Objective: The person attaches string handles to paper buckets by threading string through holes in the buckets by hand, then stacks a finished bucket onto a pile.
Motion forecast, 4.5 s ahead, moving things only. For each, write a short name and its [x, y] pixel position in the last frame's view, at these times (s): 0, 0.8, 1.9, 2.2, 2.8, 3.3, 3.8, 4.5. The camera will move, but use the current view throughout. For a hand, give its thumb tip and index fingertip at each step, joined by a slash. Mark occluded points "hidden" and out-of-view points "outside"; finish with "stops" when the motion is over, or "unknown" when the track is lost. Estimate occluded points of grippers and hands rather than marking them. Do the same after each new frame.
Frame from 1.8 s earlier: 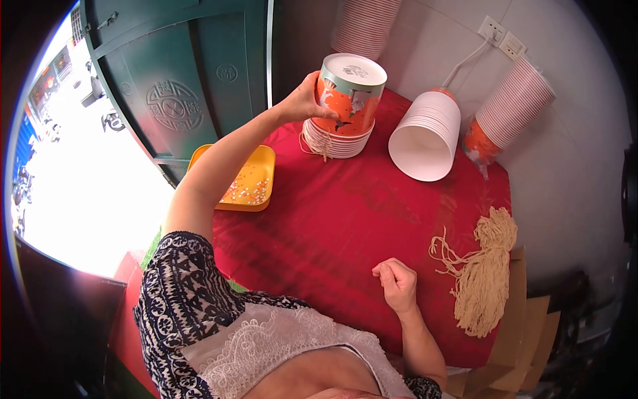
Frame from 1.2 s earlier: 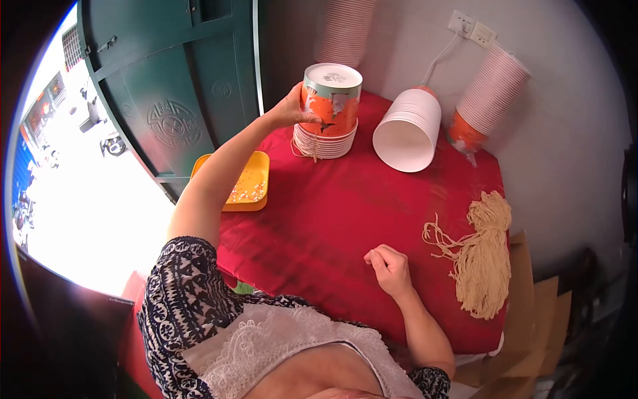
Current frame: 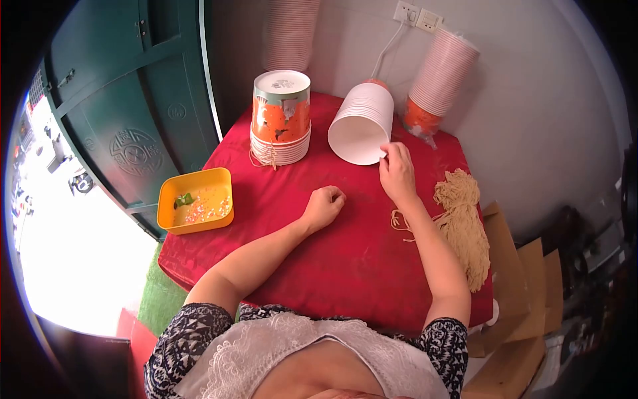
orange paper bucket with white interior: [358, 139] [355, 138] [353, 145] [359, 148] [365, 154] [377, 171] [348, 183] [355, 190]
left hand: [343, 197]/[342, 198] [341, 198]/[342, 198] [341, 198]/[342, 198] [341, 198]/[342, 199] [340, 196]/[341, 197] [331, 177]/[340, 189] [310, 175]/[309, 179] [317, 187]/[309, 180]
right hand: [383, 158]/[384, 148] [365, 114]/[363, 112] [364, 125]/[362, 123] [374, 127]/[372, 122] [403, 148]/[407, 147] [409, 200]/[397, 201] [380, 209]/[376, 222] [355, 230]/[360, 226]

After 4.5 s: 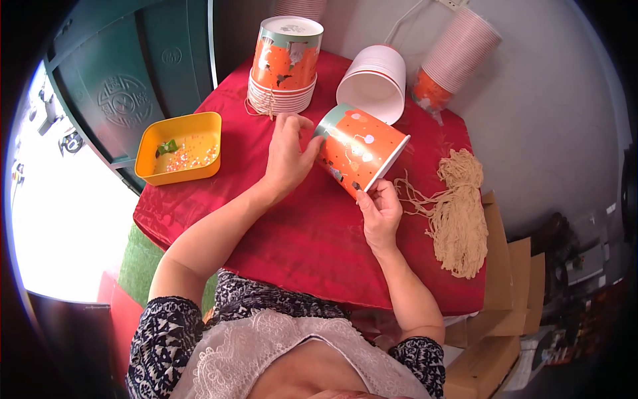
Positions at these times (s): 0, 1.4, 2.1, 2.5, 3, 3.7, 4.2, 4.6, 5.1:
yellow plastic tray: [179, 149] [179, 149] [179, 149] [179, 149] [179, 149] [179, 149] [179, 149] [181, 148] [199, 150]
left hand: [320, 138]/[311, 129] [345, 189]/[347, 181] [344, 191]/[349, 182] [343, 191]/[348, 182] [342, 188]/[346, 181] [329, 169]/[333, 164] [191, 133]/[193, 127] [176, 173]/[173, 170] [234, 169]/[228, 155]

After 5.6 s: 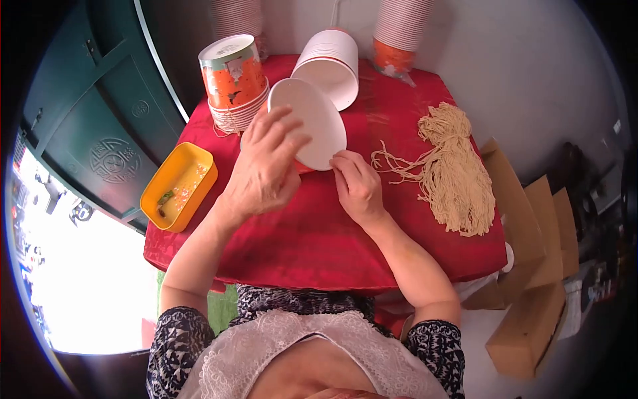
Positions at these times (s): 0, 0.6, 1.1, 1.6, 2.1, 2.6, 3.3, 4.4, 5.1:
orange paper bucket with white interior: [302, 128] [288, 130] [281, 132] stops
single beige string: hidden hidden hidden hidden hidden [403, 169] [395, 163] [360, 177] [370, 190]
left hand: [282, 160]/[301, 134] [287, 152]/[287, 138] [315, 204]/[327, 198] [318, 203]/[324, 198] [319, 207]/[323, 201] [319, 206]/[324, 202] [317, 194]/[319, 192] [316, 185]/[322, 203] [316, 194]/[311, 204]
right hand: [338, 167]/[336, 160] [414, 149]/[414, 144] [412, 179]/[406, 175] [406, 176]/[406, 174] [406, 176]/[402, 174] [396, 175]/[399, 173] [375, 155]/[375, 156] [316, 200]/[323, 198] [317, 192]/[323, 191]

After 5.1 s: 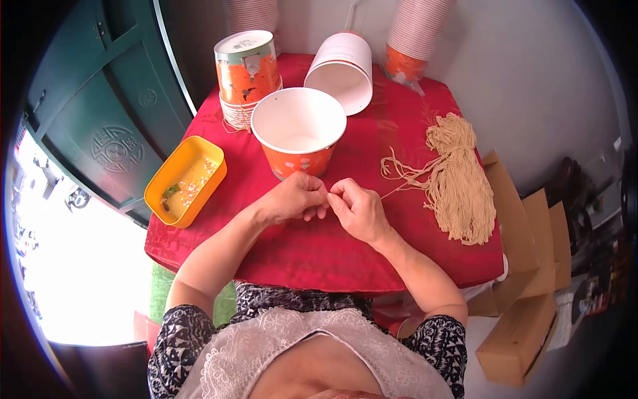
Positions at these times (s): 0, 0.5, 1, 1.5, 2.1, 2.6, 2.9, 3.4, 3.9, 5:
orange paper bucket with white interior: [298, 133] [298, 133] [298, 133] [298, 133] [298, 133] [298, 133] [298, 132] [304, 135] [318, 141] [301, 148]
single beige string: [383, 197] [392, 195] [394, 197] [394, 199] [387, 198] [384, 197] [382, 195] [394, 192] [400, 192] [386, 196]
left hand: [330, 197]/[324, 207] [327, 189]/[323, 199] [333, 194]/[331, 193] [319, 175]/[312, 178] [284, 150]/[278, 155] [292, 119]/[294, 119] [318, 143]/[328, 140] [332, 174]/[337, 173] [344, 181]/[342, 179] [315, 178]/[319, 177]
right hand: [331, 195]/[337, 194] [339, 189]/[342, 192] [342, 190]/[339, 198] [339, 183]/[340, 191] [337, 153]/[339, 164] [333, 150]/[334, 160] [331, 147]/[331, 155] [349, 172]/[340, 183] [355, 177]/[351, 190] [341, 173]/[345, 186]

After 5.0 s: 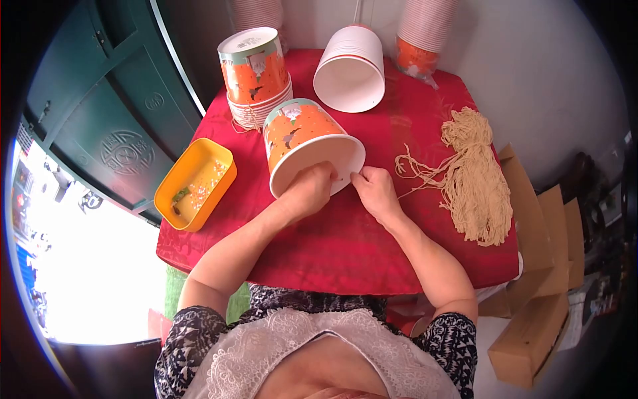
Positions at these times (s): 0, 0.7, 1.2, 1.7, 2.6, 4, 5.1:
single beige string: [401, 197] [400, 196] [400, 196] [403, 189] [391, 182] [340, 225] [344, 225]
left hand: [327, 179]/[331, 177] [330, 179]/[326, 179] [341, 176]/[341, 182] [342, 183]/[341, 181] [336, 172]/[332, 177] [336, 177]/[332, 177] [332, 172]/[331, 169]
right hand: [354, 173]/[358, 186] [352, 174]/[355, 184] [349, 173]/[353, 181] [350, 183]/[353, 190] [347, 174]/[343, 163] [344, 172]/[349, 174] [348, 166]/[342, 158]

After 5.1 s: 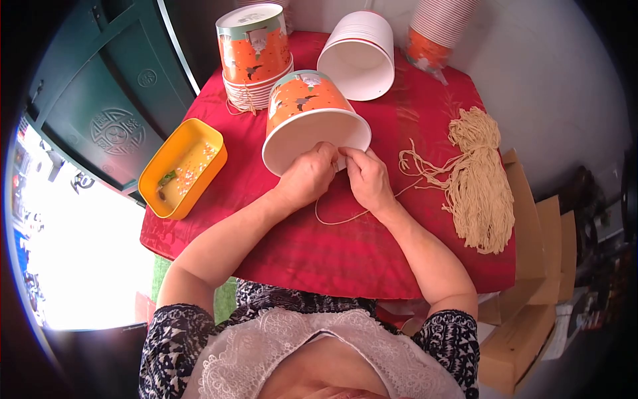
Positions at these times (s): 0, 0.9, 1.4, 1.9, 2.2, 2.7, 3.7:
right hand: [349, 158]/[344, 149] [346, 165]/[343, 159] [344, 172]/[348, 170] [349, 175]/[346, 169] [347, 173]/[345, 169] [347, 166]/[344, 164] [346, 161]/[354, 151]

